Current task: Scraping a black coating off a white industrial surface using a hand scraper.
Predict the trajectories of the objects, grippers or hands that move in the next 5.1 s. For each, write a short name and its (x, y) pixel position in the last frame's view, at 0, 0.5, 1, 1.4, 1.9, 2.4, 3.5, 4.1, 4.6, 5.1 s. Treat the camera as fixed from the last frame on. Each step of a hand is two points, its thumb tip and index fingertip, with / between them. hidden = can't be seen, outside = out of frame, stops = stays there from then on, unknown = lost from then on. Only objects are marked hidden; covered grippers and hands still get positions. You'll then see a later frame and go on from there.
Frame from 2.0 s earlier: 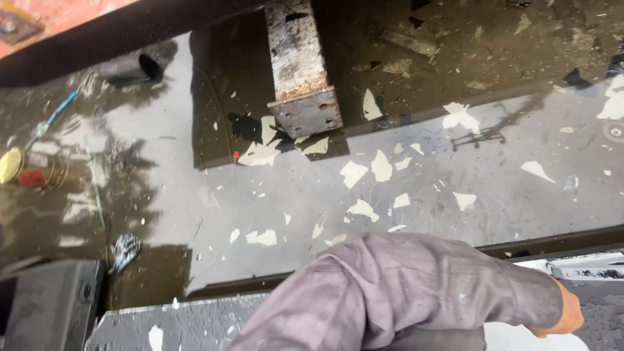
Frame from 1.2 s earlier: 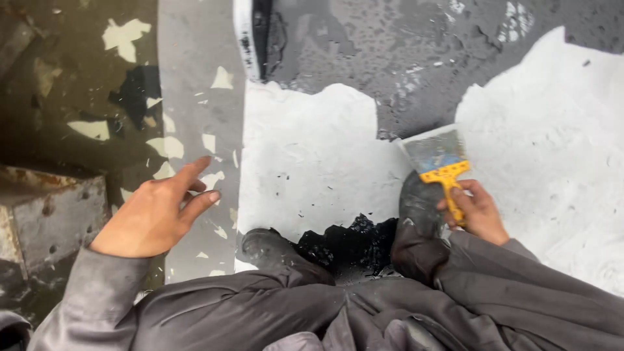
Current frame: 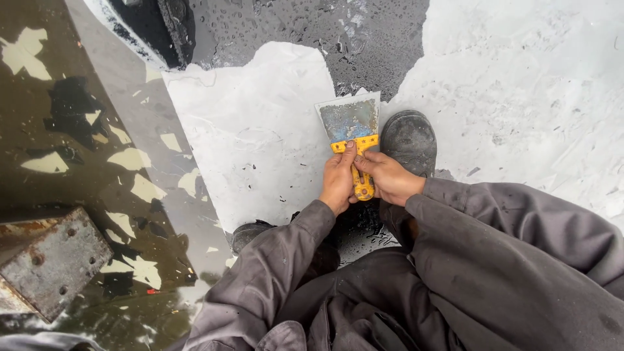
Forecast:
yellow-handled scraper: (354, 142) (337, 130) (330, 117) (318, 126) (333, 104) (410, 139) (408, 130) (397, 33) (394, 126) (392, 114)
left hand: (348, 143)/(360, 158) (329, 122)/(341, 138) (320, 114)/(337, 119) (295, 105)/(276, 83) (110, 147)/(123, 136) (286, 98)/(286, 95) (398, 140)/(405, 136) (373, 81)/(388, 74) (372, 123)/(377, 119) (370, 97)/(379, 108)
right hand: (359, 158)/(347, 162) (339, 140)/(330, 144) (337, 129)/(332, 137) (333, 143)/(327, 149) (344, 126)/(338, 138) (415, 145)/(408, 154) (410, 145)/(401, 150) (390, 59)/(385, 73) (399, 140)/(390, 149) (389, 125)/(383, 138)

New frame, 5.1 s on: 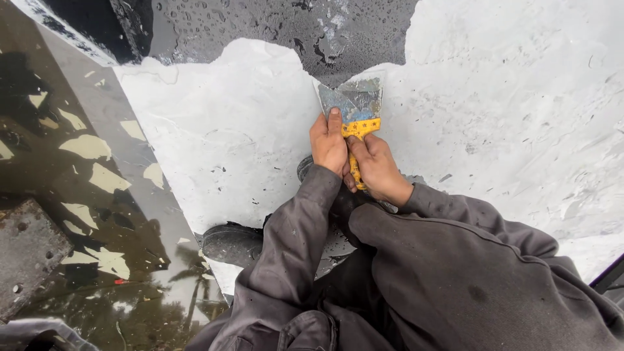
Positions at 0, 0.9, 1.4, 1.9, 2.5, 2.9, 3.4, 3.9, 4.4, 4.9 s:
yellow-handled scraper: (356, 125) (348, 63) (319, 99) (385, 112) (373, 69) (374, 82) (382, 120) (379, 107) (391, 81) (386, 67)
small peeled coating flake: hidden hidden hidden hidden hidden hidden hidden hidden (392, 54) (392, 27)
left hand: (335, 108)/(344, 117) (335, 80)/(353, 90) (288, 112)/(292, 102) (374, 101)/(374, 99) (357, 57)/(353, 51) (352, 69)/(352, 68) (366, 95)/(370, 104) (363, 86)/(366, 90) (369, 62)/(370, 79) (357, 54)/(362, 54)
right hand: (353, 137)/(348, 149) (345, 86)/(342, 101) (327, 113)/(318, 125) (384, 125)/(375, 140) (374, 78)/(369, 92) (378, 101)/(366, 116) (382, 133)/(373, 150) (377, 120)/(371, 137) (392, 96)/(387, 116) (380, 83)/(376, 103)

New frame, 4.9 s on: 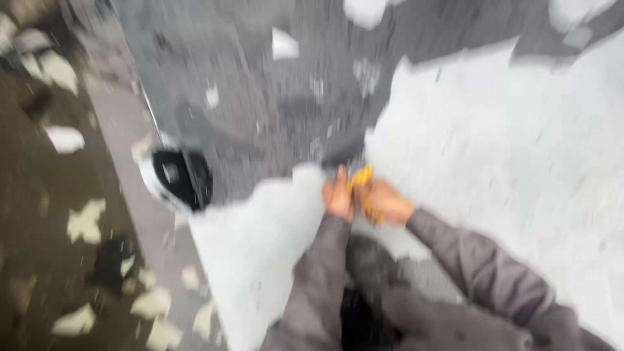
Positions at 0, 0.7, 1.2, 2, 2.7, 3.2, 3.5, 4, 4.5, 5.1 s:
yellow-handled scraper: (357, 178) (330, 172) (304, 232) (331, 212) (262, 164) (357, 212) (353, 207) (352, 208) (335, 174) (312, 255)
small peeled coating flake: (343, 153) (302, 147) (273, 203) (139, 322) stops
left hand: (336, 172)/(342, 173) (306, 160)/(301, 151) (258, 217)/(254, 213) (310, 207)/(307, 209) (248, 172)/(262, 180) (280, 200)/(273, 185) (236, 244)/(227, 242) (341, 206)/(348, 209) (326, 186)/(341, 185) (279, 253)/(276, 249)
right hand: (353, 188)/(353, 202) (334, 190)/(338, 201) (314, 242)/(320, 249) (331, 223)/(329, 231) (268, 180)/(270, 187) (359, 223)/(357, 231) (354, 219)/(351, 228) (352, 216)/(350, 224) (335, 187)/(342, 197) (318, 266)/(321, 270)

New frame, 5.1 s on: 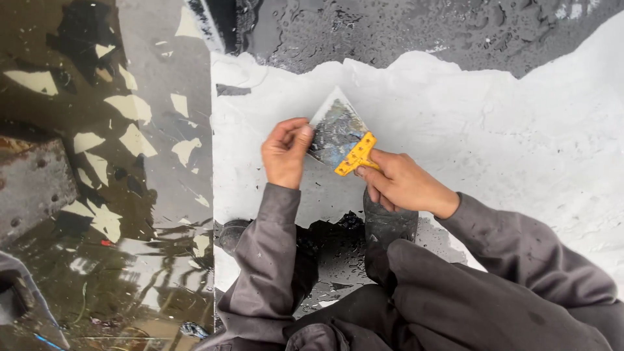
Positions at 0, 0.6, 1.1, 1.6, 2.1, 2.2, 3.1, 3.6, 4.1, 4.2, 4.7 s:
yellow-handled scraper: (354, 153) (372, 143) (399, 127) (389, 123) (407, 80) (385, 79) (338, 136) (316, 123) (295, 90) (285, 93) (308, 133)
left hand: (304, 129)/(301, 120) (159, 147)/(151, 143) (259, 73)/(255, 74) (382, 117)/(381, 118) (390, 87)/(394, 94) (369, 82)/(376, 87) (311, 123)/(321, 125) (291, 100)/(299, 110) (266, 113)/(276, 108) (242, 130)/(262, 118) (191, 165)/(216, 134)
right hand: (359, 172)/(356, 173) (377, 164)/(372, 170) (402, 141)/(393, 152) (386, 137)/(378, 147) (410, 102)/(407, 116) (384, 96)/(381, 108) (342, 149)/(339, 157) (314, 141)/(312, 149) (293, 114)/(295, 117) (292, 127)/(292, 118) (314, 155)/(314, 155)

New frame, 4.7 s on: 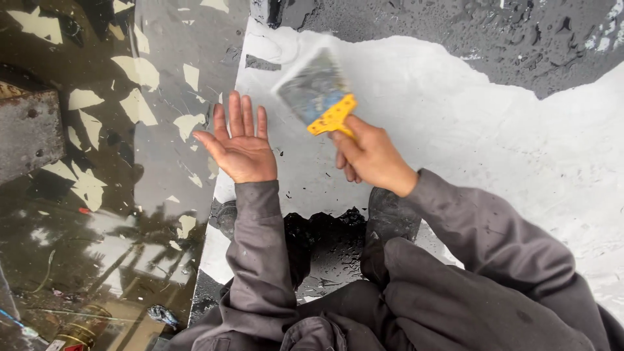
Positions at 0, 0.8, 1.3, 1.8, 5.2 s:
yellow-handled scraper: (331, 113) (366, 100) (367, 83) (370, 82) (368, 60)
large peeled coating sheet: hidden hidden hidden (348, 27) (329, 15)
left hand: (200, 133)/(225, 105) (352, 81)/(352, 87) (351, 66)/(349, 85) (352, 71)/(350, 76) outside
right hand: (335, 136)/(332, 137) (362, 118)/(355, 125) (371, 100)/(365, 111) (371, 96)/(365, 102) (349, 39)/(353, 48)

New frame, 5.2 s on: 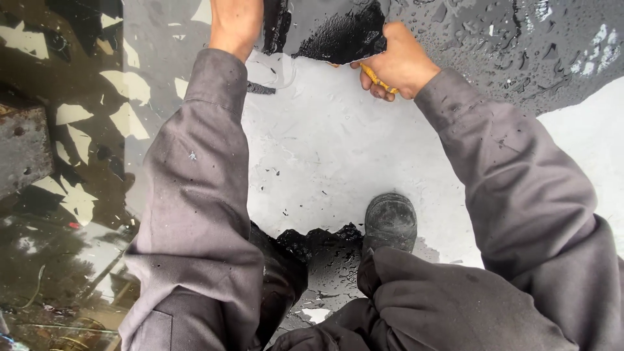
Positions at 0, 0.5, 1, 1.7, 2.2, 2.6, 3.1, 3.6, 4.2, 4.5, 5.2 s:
yellow-handled scraper: (371, 74) (384, 67) (394, 78) (347, 117) (326, 87) (325, 92) (325, 93) (329, 87) (328, 94) (326, 96) (335, 101)
large peeled coating sheet: (336, 31) (318, 32) (347, 28) (159, 98) hidden hidden hidden hidden hidden hidden hidden
left hand: outside (388, 91)/(358, 31) (369, 57)/(375, 19) (215, 137)/(207, 127) (298, 92)/(307, 106) (299, 86)/(298, 110) (298, 84)/(301, 105) (301, 80)/(308, 100) (301, 82)/(305, 103) (299, 82)/(298, 106) (301, 80)/(302, 85)
right hand: (353, 54)/(357, 62) (366, 56)/(376, 67) (375, 49)/(366, 57) (349, 131)/(347, 141) (330, 99)/(336, 115) (327, 100)/(330, 119) (327, 102)/(328, 118) (328, 101)/(330, 114) (326, 107)/(328, 121) (324, 105)/(325, 122) (334, 118)/(335, 129)

